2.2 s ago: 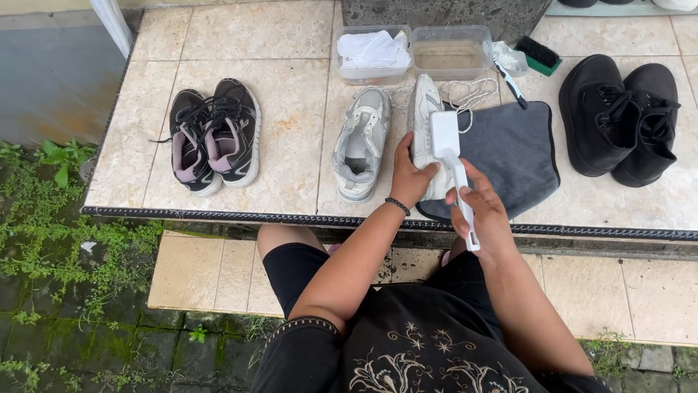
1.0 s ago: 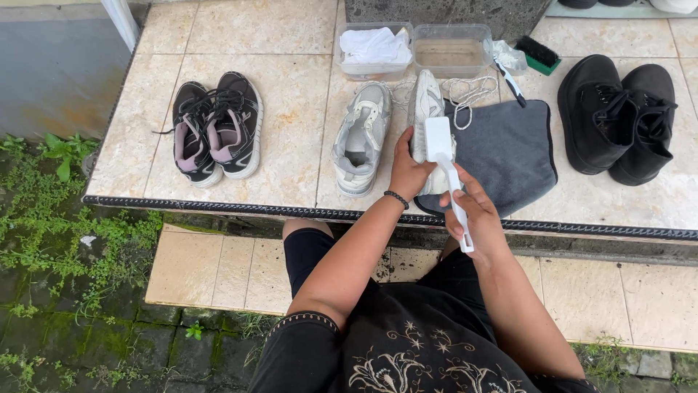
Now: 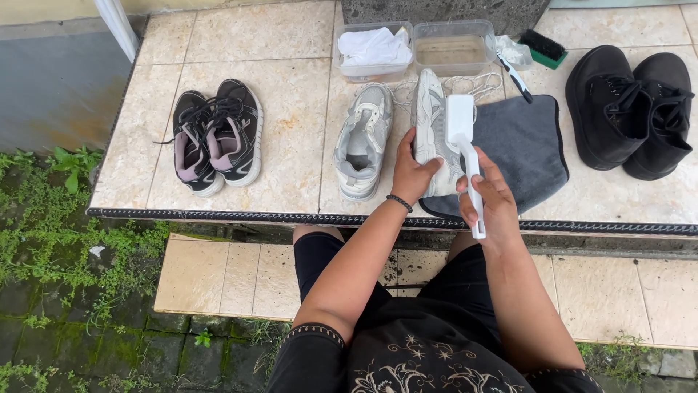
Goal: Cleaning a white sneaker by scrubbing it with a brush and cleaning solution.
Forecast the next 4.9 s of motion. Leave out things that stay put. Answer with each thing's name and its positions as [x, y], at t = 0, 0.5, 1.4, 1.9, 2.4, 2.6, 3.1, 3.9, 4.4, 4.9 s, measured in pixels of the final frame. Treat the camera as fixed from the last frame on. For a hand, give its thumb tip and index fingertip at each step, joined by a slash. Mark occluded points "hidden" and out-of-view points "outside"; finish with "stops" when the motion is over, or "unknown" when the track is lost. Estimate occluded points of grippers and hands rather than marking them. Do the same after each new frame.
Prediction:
white long-handled scrub brush: [470, 160] [463, 166] [459, 173] [454, 151] [457, 153] [455, 152] [456, 154] [454, 159] [454, 165] [454, 157]
right hand: [476, 178]/[475, 151] [466, 183]/[468, 157] [463, 190]/[464, 163] [459, 167]/[461, 141] [462, 169]/[464, 143] [460, 169]/[461, 143] [460, 172]/[461, 145] [457, 176]/[459, 148] [455, 179]/[457, 151] [455, 172]/[455, 143]

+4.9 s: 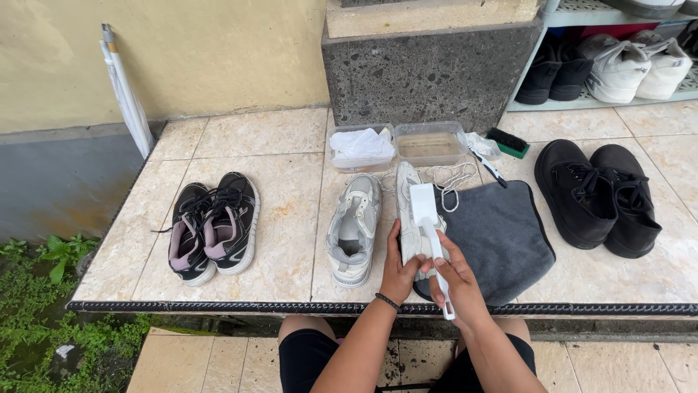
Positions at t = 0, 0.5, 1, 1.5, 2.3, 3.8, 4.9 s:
white long-handled scrub brush: [435, 246] [435, 243] [436, 251] [432, 267] [437, 243] [431, 238] [442, 274]
right hand: [437, 259]/[436, 232] [438, 258]/[435, 228] [441, 267]/[438, 236] [433, 281]/[432, 250] [439, 257]/[441, 227] [434, 253]/[434, 226] [448, 288]/[442, 258]

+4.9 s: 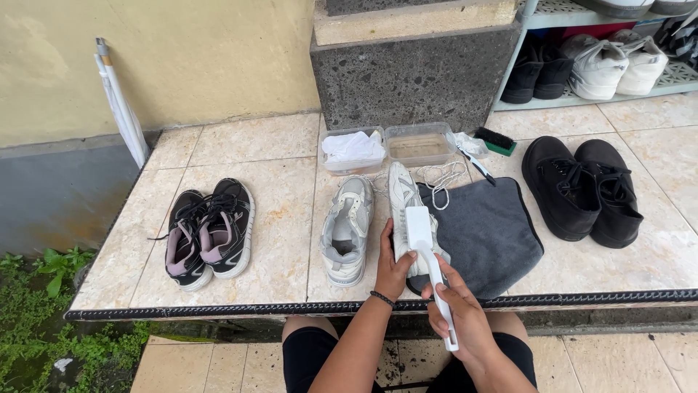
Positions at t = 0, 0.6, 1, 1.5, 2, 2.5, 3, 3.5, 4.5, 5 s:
white long-handled scrub brush: [433, 271] [432, 265] [433, 232] [443, 269] [433, 245] [435, 236] [429, 262] [421, 253] [417, 255] [415, 247]
right hand: [439, 284]/[433, 255] [435, 284]/[435, 252] [437, 244]/[434, 217] [449, 284]/[442, 253] [437, 263]/[438, 233] [440, 253]/[438, 224] [432, 277]/[431, 246] [425, 270]/[424, 240] [422, 267]/[419, 238] [421, 263]/[420, 235]

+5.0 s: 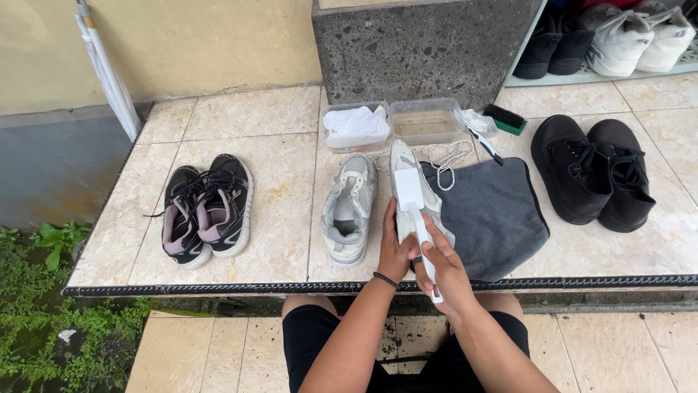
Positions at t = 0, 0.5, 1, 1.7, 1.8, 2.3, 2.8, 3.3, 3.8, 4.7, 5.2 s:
white long-handled scrub brush: [420, 229] [424, 215] [427, 233] [427, 232] [428, 218] [424, 243] [423, 231] [419, 199] [418, 219] [413, 206] [414, 234]
right hand: [427, 245]/[425, 216] [428, 230]/[427, 203] [434, 251]/[430, 219] [433, 250]/[431, 218] [432, 237]/[433, 206] [427, 258]/[426, 225] [424, 247]/[427, 218] [419, 215]/[422, 187] [420, 234]/[421, 205] [413, 224]/[416, 193] [413, 251]/[417, 220]

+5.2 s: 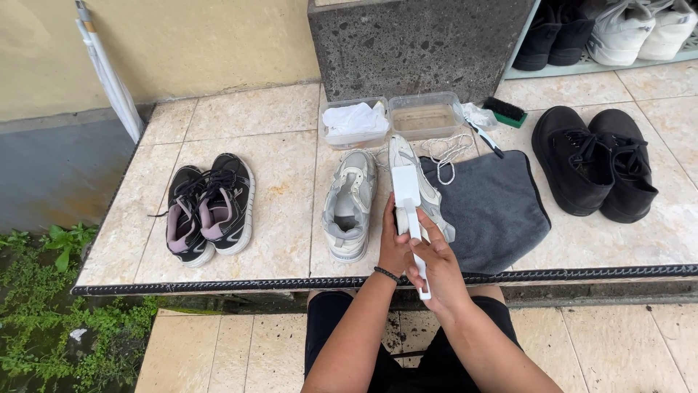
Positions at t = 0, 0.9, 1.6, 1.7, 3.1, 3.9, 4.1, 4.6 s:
white long-handled scrub brush: [414, 226] [412, 201] [418, 222] [419, 222] [431, 263] [422, 235] [427, 244] [433, 266]
left hand: [415, 232]/[391, 193] [419, 225]/[394, 194] [410, 225]/[393, 194] [402, 222]/[393, 194] [393, 222]/[394, 196] stops
right hand: [413, 243]/[417, 211] [414, 223]/[417, 190] [420, 242]/[421, 211] [422, 243]/[422, 212] [435, 286]/[432, 251] [429, 254]/[426, 225] [434, 264]/[430, 232] [439, 285]/[434, 252]

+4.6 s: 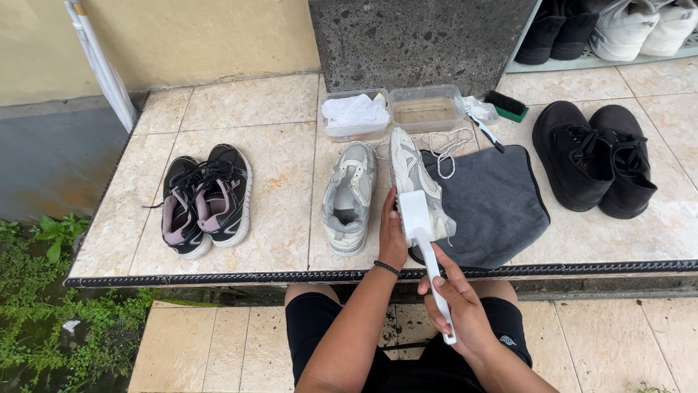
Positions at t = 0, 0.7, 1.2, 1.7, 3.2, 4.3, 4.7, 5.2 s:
white long-handled scrub brush: [430, 260] [425, 233] [430, 265] [422, 230] [427, 257] [431, 261] [422, 226] [429, 261]
right hand: [436, 279]/[431, 246] [427, 258]/[428, 221] [434, 293]/[432, 252] [427, 247]/[424, 217] [432, 279]/[429, 245] [437, 279]/[431, 245] [428, 245]/[425, 215] [435, 282]/[431, 248]

